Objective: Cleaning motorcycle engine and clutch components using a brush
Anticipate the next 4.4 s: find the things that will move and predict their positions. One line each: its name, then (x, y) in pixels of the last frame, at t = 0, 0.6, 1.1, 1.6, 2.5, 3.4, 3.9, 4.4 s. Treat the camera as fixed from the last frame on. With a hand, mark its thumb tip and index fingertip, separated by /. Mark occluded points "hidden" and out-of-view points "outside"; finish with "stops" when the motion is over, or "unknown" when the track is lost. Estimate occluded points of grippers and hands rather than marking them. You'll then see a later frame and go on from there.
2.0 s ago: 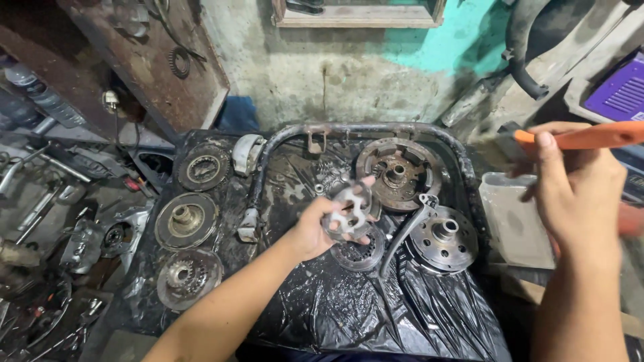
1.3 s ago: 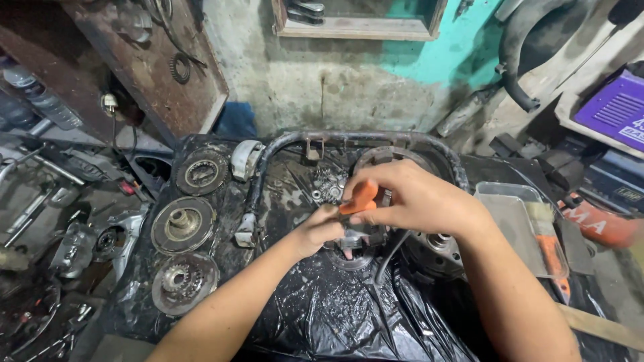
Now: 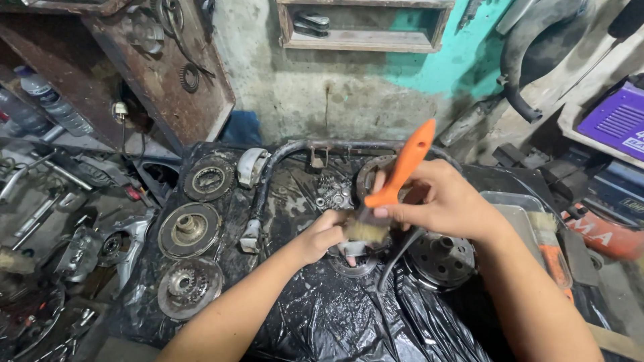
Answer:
orange-handled paintbrush: (394, 183) (384, 207) (381, 202) (398, 170) (399, 165) (409, 190) (404, 194) (397, 203)
round metal clutch hub with holes: (360, 239) (358, 241) (356, 238) (357, 234) (356, 230) stops
left hand: (354, 235)/(371, 234) (358, 225)/(369, 226) (350, 219)/(363, 210) (346, 241)/(367, 203) (357, 227)/(364, 200) (356, 234)/(362, 212) (356, 233)/(357, 214) (356, 231)/(357, 219)
right hand: (377, 214)/(376, 188) (365, 227)/(358, 215) (365, 220)/(359, 210) (381, 188)/(377, 170) (382, 178)/(383, 160) (382, 205)/(373, 194) (380, 209)/(368, 198) (376, 216)/(362, 207)

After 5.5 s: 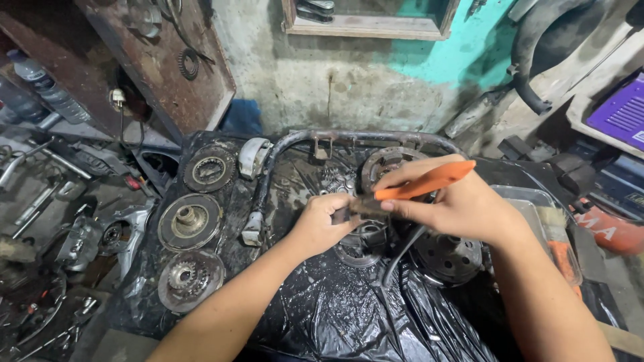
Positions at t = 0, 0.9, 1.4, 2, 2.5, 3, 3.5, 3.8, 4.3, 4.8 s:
orange-handled paintbrush: (411, 188) (423, 209) (419, 206) (411, 191) (412, 201) (406, 210) (431, 196) (436, 192) (420, 202) (414, 210)
left hand: (364, 220)/(354, 218) (363, 221)/(346, 222) (356, 220)/(343, 226) (354, 220)/(336, 224) (357, 221)/(349, 223) (362, 233)/(363, 206) (369, 245)/(365, 224) (351, 219)/(364, 212) (377, 242)/(376, 214) (372, 228)/(373, 212)
right hand: (384, 207)/(375, 193) (396, 230)/(388, 218) (391, 224)/(379, 208) (388, 208)/(380, 198) (388, 215)/(380, 207) (386, 222)/(377, 214) (401, 209)/(390, 194) (407, 208)/(401, 189) (400, 214)/(386, 199) (389, 217)/(379, 207)

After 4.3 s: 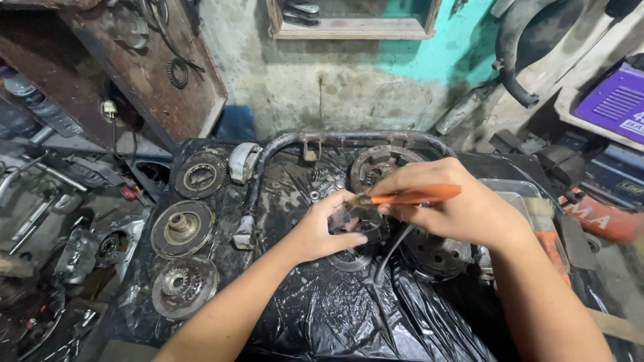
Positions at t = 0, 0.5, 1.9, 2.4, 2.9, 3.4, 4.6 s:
orange-handled paintbrush: (402, 198) (395, 206) (386, 209) (386, 216) (393, 216) stops
left hand: (366, 240)/(364, 213) (361, 227)/(361, 210) (361, 233)/(364, 210) (363, 235)/(353, 220) (358, 235)/(340, 228) (350, 222)/(349, 228) (355, 239)/(334, 225)
right hand: (384, 211)/(370, 197) (371, 214)/(362, 205) (368, 216)/(358, 208) (364, 225)/(356, 217) (368, 228)/(361, 214) (382, 226)/(368, 216) (374, 231)/(360, 220)

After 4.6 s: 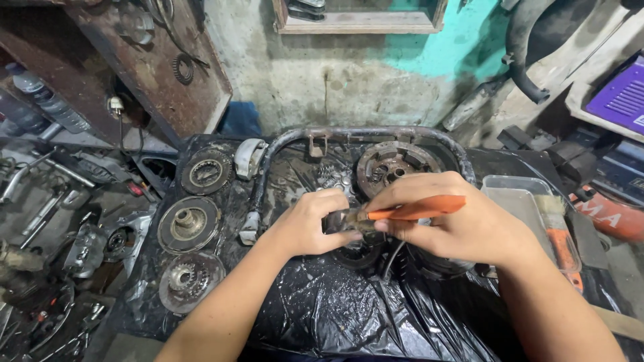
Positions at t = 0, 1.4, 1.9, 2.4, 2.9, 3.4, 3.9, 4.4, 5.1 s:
orange-handled paintbrush: (402, 212) (398, 213) (402, 204) (404, 214) (404, 223) (394, 216) (429, 190) (443, 186) (409, 205)
round metal clutch hub with holes: (348, 222) (348, 222) (349, 222) (348, 222) (346, 222) (348, 221) (353, 220) (358, 216) (361, 221)
left hand: (362, 236)/(340, 222) (350, 227)/(357, 218) (352, 227)/(355, 216) (360, 228)/(357, 220) (357, 230)/(357, 214) (352, 228)/(357, 218) (349, 227)/(365, 199) (354, 238)/(361, 197) (352, 216)/(365, 212)
right hand: (381, 227)/(368, 216) (376, 222)/(366, 210) (376, 219)/(367, 208) (377, 234)/(365, 223) (376, 242)/(363, 235) (373, 223)/(364, 219) (406, 206)/(397, 190) (414, 199)/(409, 186) (390, 216)/(377, 203)

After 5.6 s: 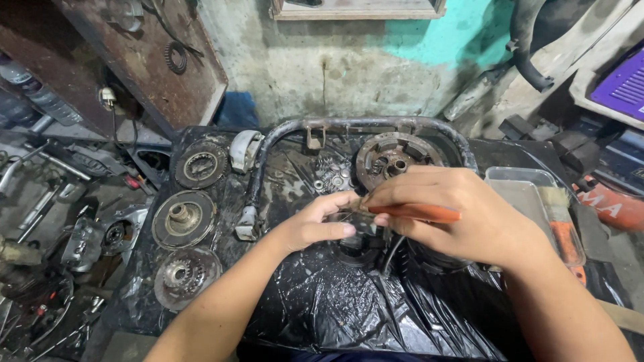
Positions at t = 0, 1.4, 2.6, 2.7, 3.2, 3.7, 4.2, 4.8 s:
orange-handled paintbrush: (402, 210) (400, 238) (394, 211) (388, 212) (399, 201) (393, 213) (410, 195) (405, 212)
left hand: (354, 229)/(371, 215) (364, 251)/(376, 221) (367, 239)/(377, 209) (365, 238)/(369, 219) (365, 238)/(372, 212) (361, 232)/(351, 225) (358, 234)/(361, 212) (364, 230)/(367, 216)
right hand: (380, 224)/(372, 211) (368, 253)/(356, 243) (369, 219)/(361, 209) (365, 221)/(362, 214) (373, 211)/(365, 200) (368, 222)/(357, 217) (384, 207)/(376, 194) (375, 223)/(366, 216)

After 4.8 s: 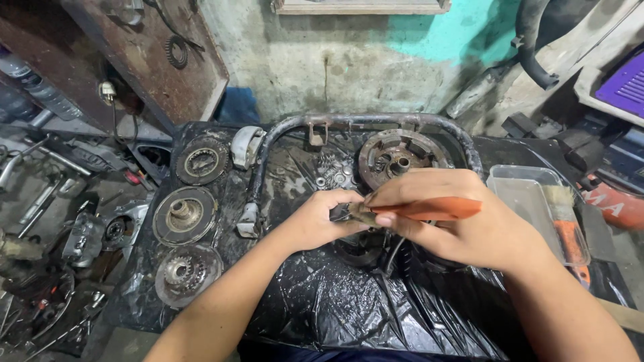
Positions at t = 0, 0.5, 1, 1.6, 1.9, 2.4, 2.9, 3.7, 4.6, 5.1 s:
orange-handled paintbrush: (411, 210) (410, 215) (411, 220) (403, 210) (412, 228) (420, 200) (416, 204) (406, 206) (412, 208) (408, 203)
round metal clutch hub with holes: (349, 214) (348, 216) (348, 216) (350, 215) (349, 221) (342, 219) (353, 215) (353, 222) stops
left hand: (367, 227)/(370, 214) (369, 228)/(374, 214) (369, 228)/(374, 213) (365, 228)/(370, 208) (362, 234)/(370, 215) (345, 232)/(365, 202) (365, 233)/(372, 217) (368, 243)/(379, 216) (348, 206)/(371, 224) (348, 198)/(365, 226)
right hand: (381, 221)/(371, 214) (380, 229)/(371, 219) (379, 235)/(364, 225) (383, 216)/(374, 210) (378, 243)/(368, 236) (389, 211)/(384, 202) (387, 216)/(373, 201) (379, 221)/(367, 204) (377, 228)/(368, 218) (381, 221)/(368, 214)

